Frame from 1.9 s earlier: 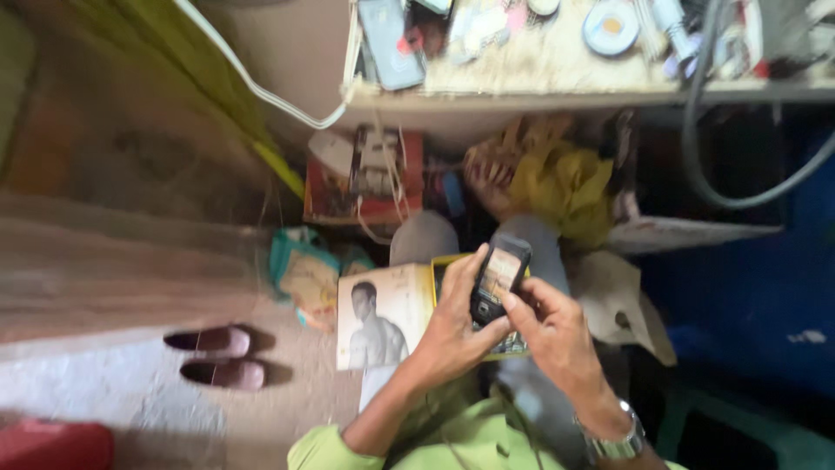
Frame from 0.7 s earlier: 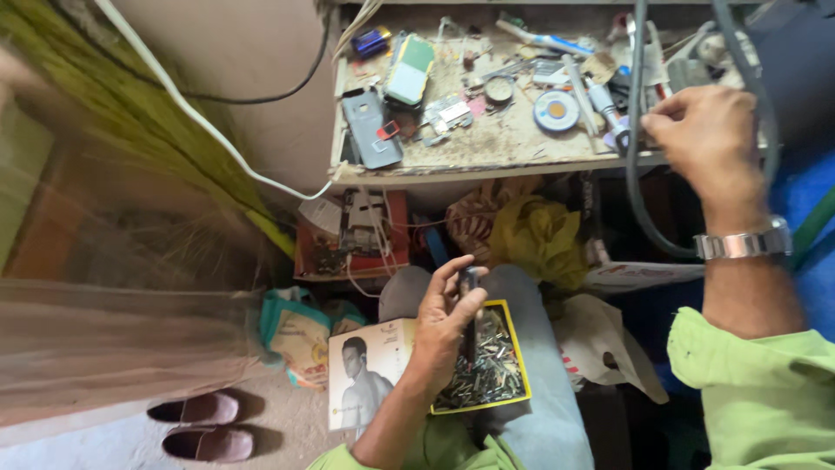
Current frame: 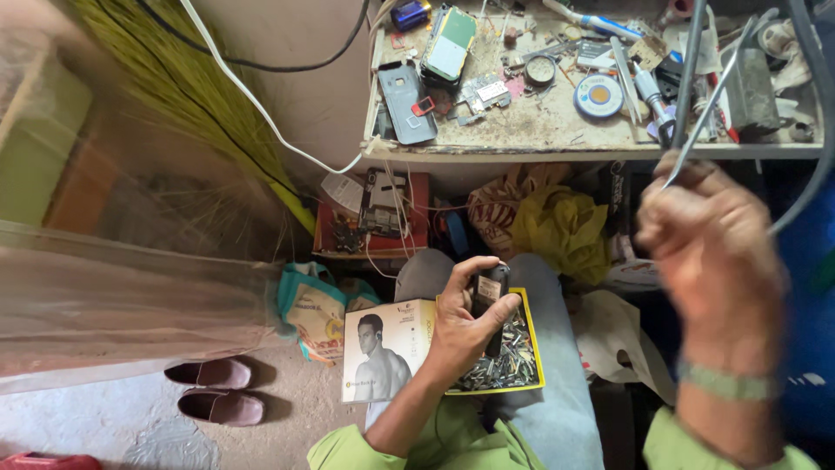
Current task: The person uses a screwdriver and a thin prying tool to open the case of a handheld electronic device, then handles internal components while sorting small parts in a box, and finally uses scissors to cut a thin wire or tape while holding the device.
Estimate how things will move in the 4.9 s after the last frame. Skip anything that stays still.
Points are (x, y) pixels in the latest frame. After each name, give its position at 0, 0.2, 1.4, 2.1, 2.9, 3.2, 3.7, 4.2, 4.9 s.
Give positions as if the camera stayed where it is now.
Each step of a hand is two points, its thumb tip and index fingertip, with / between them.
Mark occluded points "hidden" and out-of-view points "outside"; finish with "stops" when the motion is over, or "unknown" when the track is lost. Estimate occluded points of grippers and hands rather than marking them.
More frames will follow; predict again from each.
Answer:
black mobile phone: (491, 308) (490, 318) (482, 325) (478, 330) (478, 329) (486, 340) (481, 335) (483, 336) (473, 337)
thin metal prying tool: (708, 104) (640, 260) (614, 334) (602, 302) (607, 366) (613, 354) (597, 358) (595, 330) (591, 353)
left hand: (515, 301)/(497, 263) (516, 311)/(495, 276) (502, 329)/(485, 297) (502, 338)/(485, 302) (503, 333)/(480, 301) (510, 339)/(485, 298) (506, 337)/(478, 303) (501, 338)/(485, 304) (482, 309)/(473, 286)
right hand: (664, 197)/(658, 180) (559, 282)/(562, 272) (523, 316)/(523, 302) (533, 311)/(526, 307) (522, 331)/(522, 317) (526, 324)/(525, 315) (516, 327)/(519, 317) (520, 315)/(517, 310) (513, 337)/(510, 329)

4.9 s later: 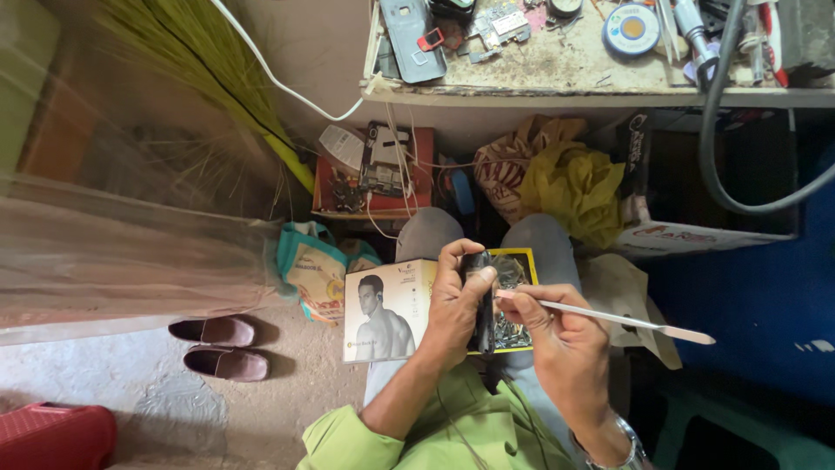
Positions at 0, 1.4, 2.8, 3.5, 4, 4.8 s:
thin metal prying tool: (604, 316) (574, 336) (579, 305) (581, 305) (586, 288) (585, 305)
left hand: (489, 271)/(480, 247) (483, 267)/(476, 259) (501, 283)/(486, 270) (504, 282)/(489, 269) (504, 288)/(490, 274) (505, 289)/(491, 277)
right hand: (522, 299)/(518, 291) (502, 299)/(512, 291) (508, 304)/(511, 308) (512, 306)/(514, 309) (516, 302)/(511, 308) (514, 310)/(511, 315)

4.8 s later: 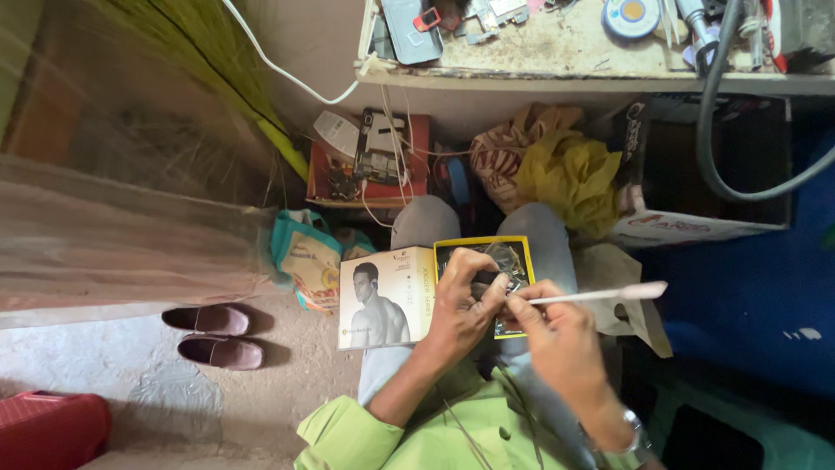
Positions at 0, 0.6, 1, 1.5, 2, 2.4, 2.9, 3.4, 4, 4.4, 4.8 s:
black mobile phone: (484, 291) (476, 298) (476, 296) (478, 293) (480, 298) (479, 299) (482, 293) (485, 294) (503, 282) (509, 278) (490, 267)
thin metal prying tool: (586, 296) (578, 293) (584, 300) (548, 320) (581, 286) (568, 282) (575, 290) (597, 322) (575, 320) (567, 329) (611, 326)
left hand: (505, 279)/(491, 267) (481, 258)/(474, 248) (482, 255)/(474, 247) (491, 262)/(477, 253) (492, 264)/(480, 255) (489, 262)/(481, 251) (488, 250)/(482, 243) (500, 266)/(488, 237) (515, 297)/(485, 208) (522, 302)/(518, 248) (503, 286)/(489, 231)
right hand: (514, 301)/(510, 306) (516, 301)/(507, 304) (515, 299)/(507, 298) (501, 309)/(504, 307) (513, 301)/(507, 305) (516, 300)/(509, 305) (522, 299)/(513, 302) (529, 303)/(517, 284) (505, 331)/(502, 301) (505, 317)/(506, 278) (546, 300)/(536, 277)

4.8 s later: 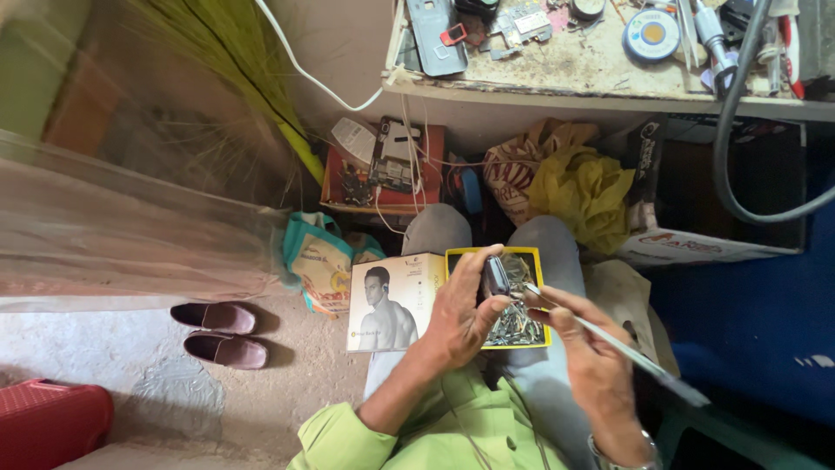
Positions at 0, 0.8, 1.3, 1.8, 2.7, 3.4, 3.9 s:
black mobile phone: (494, 281) (498, 295) (508, 306) (507, 300) (500, 303) (496, 306) (483, 297)
thin metal prying tool: (613, 343) (614, 352) (614, 337) (597, 337) (543, 365) (551, 362) (608, 369)
left hand: (508, 300)/(494, 245) (518, 316)/(489, 253) (524, 334)/(504, 264) (521, 333)/(509, 253) (516, 342)/(499, 262) (508, 340)/(499, 271) (510, 323)/(467, 260)
right hand: (549, 315)/(539, 291) (534, 325)/(538, 310) (545, 314)/(534, 297) (539, 315)/(524, 298) (498, 352)/(519, 301) (511, 349)/(523, 296) (543, 333)/(544, 318)

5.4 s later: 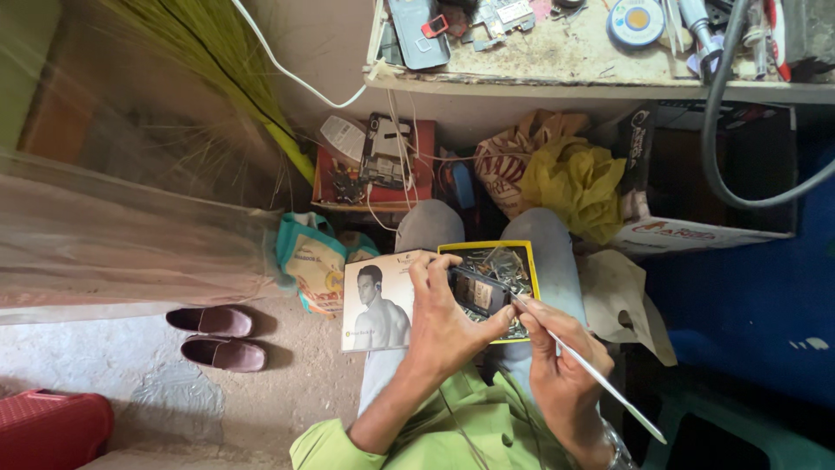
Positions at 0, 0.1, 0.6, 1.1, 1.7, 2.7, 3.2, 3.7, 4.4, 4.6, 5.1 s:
black mobile phone: (479, 291) (480, 290) (482, 292) (484, 295) (496, 296) (498, 303) (495, 302) (496, 304) stops
thin metal prying tool: (587, 367) (587, 366) (558, 383) (592, 348) (602, 360) (605, 381) (596, 375) (589, 369) (581, 367) (595, 354) (571, 374)
left hand: (508, 310)/(451, 257) (507, 310)/(453, 259) (509, 308)/(456, 261) (509, 316)/(461, 259) (510, 339)/(489, 240) (515, 336)/(482, 235) (518, 336)/(479, 235) (518, 340)/(481, 237) (514, 338)/(479, 239) (514, 342)/(479, 242) (508, 343)/(477, 244)
right hand: (528, 319)/(536, 306) (530, 316)/(535, 306) (518, 316)/(528, 308) (528, 312)/(530, 302) (534, 316)/(536, 302) (530, 321)/(538, 308) (529, 320)/(535, 306) (524, 314)/(527, 302) (518, 314)/(522, 299) (521, 308)/(525, 293) (513, 316)/(516, 303)

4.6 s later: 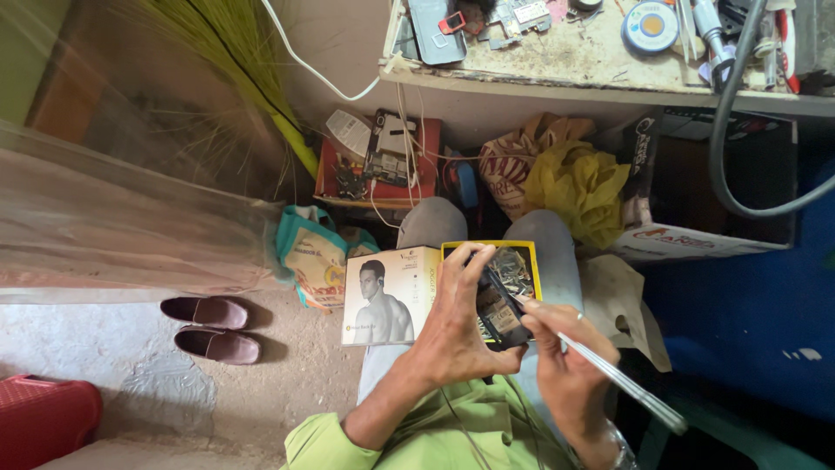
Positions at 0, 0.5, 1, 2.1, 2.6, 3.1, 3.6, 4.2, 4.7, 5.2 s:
black mobile phone: (500, 311) (495, 311) (496, 314) hidden hidden hidden (578, 317) (522, 311) (517, 306) (507, 306)
thin metal prying tool: (598, 362) (573, 380) (586, 356) hidden hidden hidden (619, 417) (575, 375) (615, 364) (590, 357)
left hand: (516, 347)/(487, 245) (510, 347)/(485, 247) (508, 353)/(485, 249) (488, 218)/(487, 198) unknown
right hand: (526, 313)/(530, 299) (517, 320)/(521, 308) (518, 318)/(523, 304) (577, 352)/(591, 339) unknown

